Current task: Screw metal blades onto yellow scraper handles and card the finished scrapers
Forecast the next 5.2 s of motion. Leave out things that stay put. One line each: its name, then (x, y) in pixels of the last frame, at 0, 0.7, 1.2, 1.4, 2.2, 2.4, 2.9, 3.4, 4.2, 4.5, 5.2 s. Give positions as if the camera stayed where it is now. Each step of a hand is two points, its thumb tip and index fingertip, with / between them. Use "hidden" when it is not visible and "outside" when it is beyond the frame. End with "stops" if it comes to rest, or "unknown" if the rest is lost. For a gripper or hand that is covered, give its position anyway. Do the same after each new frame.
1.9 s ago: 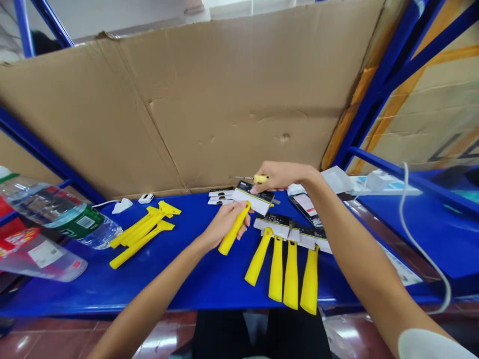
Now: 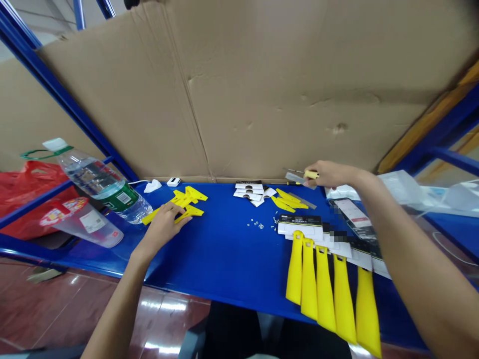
yellow and black screwdriver: (311, 175) (301, 179) (289, 170) (267, 186) (275, 187) (282, 193) (288, 193) (284, 186) (273, 169) (257, 185) (253, 191)
yellow scraper handle: (174, 205) (190, 194) (243, 214) (241, 220) (229, 221) (225, 217) (228, 219) (229, 220) stops
metal scraper blade: (296, 178) (290, 184) (271, 176) (250, 189) (237, 194) (230, 190) (234, 192) (234, 192) (238, 195) stops
yellow plastic clamp plate: hidden hidden hidden hidden hidden hidden (282, 192) (272, 188) (247, 176) (237, 193) (239, 201)
left hand: (191, 215)/(187, 214) (183, 177)/(192, 179) (250, 194)/(248, 198) (250, 200)/(250, 205) (239, 193)/(238, 206) (232, 187)/(231, 201) (237, 191)/(235, 203) (236, 191)/(236, 204) (242, 194)/(239, 205) (240, 195)/(240, 206) (243, 200)/(245, 207)
right hand: (305, 186)/(311, 184) (298, 190)/(303, 189) (277, 182)/(280, 183) (259, 197)/(261, 195) (264, 200)/(275, 197) (280, 206)/(285, 198) (291, 204)/(292, 200) unknown

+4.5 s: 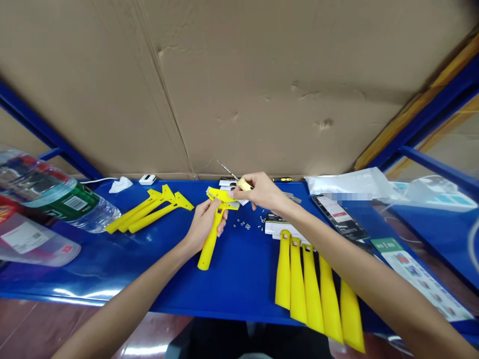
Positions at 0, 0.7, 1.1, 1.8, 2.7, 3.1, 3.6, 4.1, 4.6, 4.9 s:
yellow and black screwdriver: (243, 184) (239, 191) (241, 191) (244, 193) (245, 191) (254, 200) (249, 214) (251, 198) (255, 175) (244, 193)
yellow scraper handle: (213, 231) (214, 233) (216, 231) (216, 237) (215, 231) (189, 203) (188, 202) (192, 207) (213, 224) (215, 226)
metal scraper blade: (223, 198) (225, 197) (232, 196) (241, 206) (237, 202) (182, 167) (182, 167) (188, 172) (220, 189) (223, 190)
yellow plastic clamp plate: (221, 194) (224, 203) (229, 202) (238, 212) (234, 206) (181, 176) (181, 175) (188, 178) (219, 195) (221, 196)
left hand: (225, 197)/(224, 208) (229, 202)/(230, 209) (230, 199)/(231, 209) (240, 215)/(239, 223) (234, 209)/(238, 212) (185, 176)/(190, 181) (186, 176)/(189, 180) (194, 178)/(195, 184) (223, 195)/(225, 197) (227, 199)/(230, 199)
right hand: (228, 197)/(236, 194) (230, 202)/(233, 197) (235, 203)/(235, 198) (234, 208)/(236, 199) (231, 201)/(237, 198) (247, 217)/(248, 210) (249, 231)/(249, 228) unknown

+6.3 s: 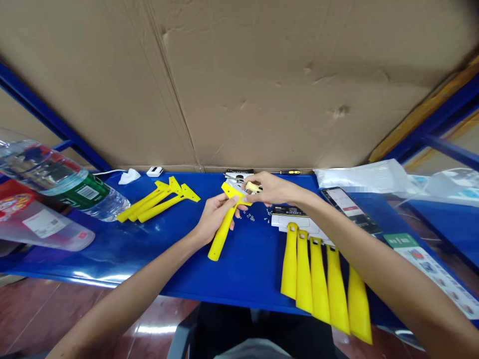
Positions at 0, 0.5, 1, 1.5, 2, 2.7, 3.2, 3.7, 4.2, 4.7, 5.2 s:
yellow and black screwdriver: (252, 186) (255, 185) (256, 187) (255, 185) (256, 205) (266, 179) (247, 188) stops
yellow scraper handle: (225, 224) (223, 227) (223, 228) (222, 226) (199, 195) (209, 203) (227, 230) (228, 233) (226, 230) stops
metal scraper blade: (238, 189) (245, 196) (248, 200) (245, 197) (192, 158) (207, 166) (248, 198) (249, 199) (250, 200) stops
yellow plastic clamp plate: (236, 195) (242, 201) (245, 205) (242, 202) (192, 165) (207, 173) (244, 202) (246, 205) stops
left hand: (242, 196)/(243, 201) (245, 203)/(246, 207) (247, 207)/(249, 211) (244, 204)/(245, 207) (199, 168)/(201, 171) (214, 176)/(216, 180) (250, 205)/(251, 208) (251, 208)/(252, 210) (251, 207)/(250, 211) (251, 208)/(250, 212) (254, 209)/(252, 213)
right hand: (244, 200)/(244, 195) (245, 198)/(248, 196) (245, 202)/(248, 197) (243, 200)/(246, 196) (254, 223)/(255, 216) (257, 189)/(260, 192) (238, 194)/(241, 197) (241, 197)/(240, 197) (240, 197)/(242, 199) (240, 197)/(245, 194) (240, 202)/(247, 196)

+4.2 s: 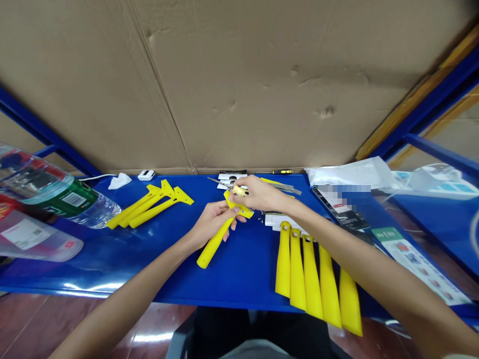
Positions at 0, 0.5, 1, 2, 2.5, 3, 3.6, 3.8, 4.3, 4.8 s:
yellow and black screwdriver: (239, 190) (239, 189) (240, 190) (239, 188) (244, 181) (248, 178) (248, 177) (248, 176) (247, 176) (264, 193)
yellow scraper handle: (219, 232) (219, 232) (217, 233) (217, 228) (226, 210) (226, 203) (224, 206) (223, 206) (222, 207) (201, 211)
metal scraper blade: (243, 201) (243, 202) (245, 204) (242, 200) (245, 192) (241, 189) (240, 188) (238, 188) (238, 188) (214, 168)
yellow plastic clamp plate: (238, 205) (239, 206) (241, 208) (237, 202) (241, 196) (237, 193) (236, 192) (235, 193) (234, 191) (214, 177)
left hand: (243, 208)/(243, 212) (243, 209)/(244, 213) (246, 210)/(245, 214) (241, 205)/(241, 208) (235, 210)/(236, 189) (223, 210)/(239, 195) (224, 210)/(242, 197) (225, 209)/(240, 197) (225, 209)/(239, 199) (209, 189)/(200, 181)
right hand: (233, 198)/(235, 200) (233, 199)/(237, 195) (233, 204)/(240, 197) (227, 203)/(238, 199) (234, 195)/(245, 192) (236, 191)/(238, 190) (237, 188)/(239, 188) (238, 188)/(238, 188) (236, 185)/(237, 187) (267, 207)/(264, 205)

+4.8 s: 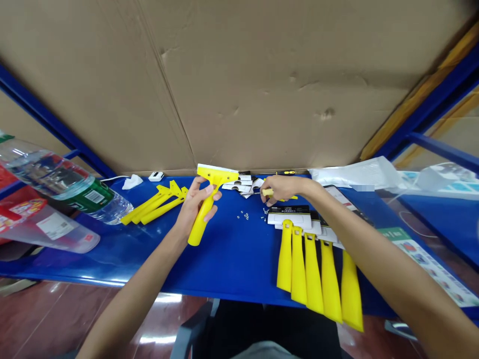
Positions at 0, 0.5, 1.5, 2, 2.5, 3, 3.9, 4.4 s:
yellow and black screwdriver: (266, 192) (270, 172) (249, 182) (250, 181) (251, 182) (273, 184) (269, 200) (273, 151)
yellow scraper handle: (206, 206) (207, 207) (215, 213) (215, 214) (217, 216) (209, 208) stops
metal scraper blade: (219, 168) (222, 172) (230, 181) (230, 182) (234, 184) (224, 175) (218, 172) (222, 175)
yellow plastic clamp plate: (218, 176) (221, 178) (229, 186) (229, 188) (232, 189) (223, 181) (217, 178) (221, 181)
left hand: (214, 186)/(206, 180) (216, 187)/(211, 182) (227, 193)/(225, 188) (227, 194)/(226, 188) (230, 195)/(228, 189) (219, 188)/(215, 181) (213, 186)/(211, 177) (218, 189)/(214, 181)
right hand: (270, 206)/(266, 204) (262, 183)/(263, 184) (235, 192)/(242, 190) (238, 191)/(240, 191) (240, 195)/(245, 191) (260, 202)/(267, 194) (265, 213)/(266, 212) (253, 161)/(255, 162)

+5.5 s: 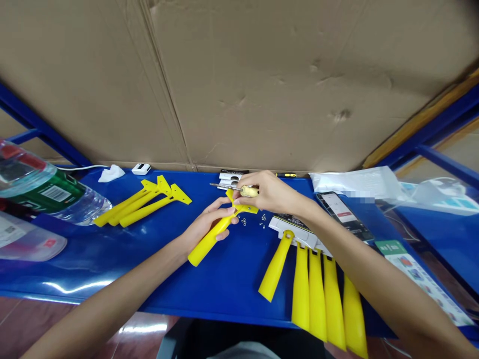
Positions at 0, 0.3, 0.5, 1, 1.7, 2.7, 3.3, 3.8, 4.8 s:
yellow and black screwdriver: (248, 191) (248, 190) (249, 188) (251, 190) (283, 139) (271, 181) (265, 182) (264, 177) (264, 175)
yellow scraper handle: (217, 228) (217, 230) (217, 229) (219, 234) (203, 213) stops
yellow plastic clamp plate: (242, 203) (244, 205) (244, 204) (247, 210) (221, 182) stops
left hand: (237, 209)/(236, 202) (239, 211)/(236, 206) (239, 212)/(236, 205) (241, 217)/(237, 209) (216, 193)/(210, 184) (218, 192)/(214, 184) stops
right hand: (237, 201)/(237, 201) (239, 205)/(241, 201) (238, 206)/(240, 200) (242, 214)/(247, 199) (282, 149)/(274, 130) (267, 188)/(262, 185) (259, 190)/(257, 188) (259, 185)/(256, 171) (255, 184)/(249, 164)

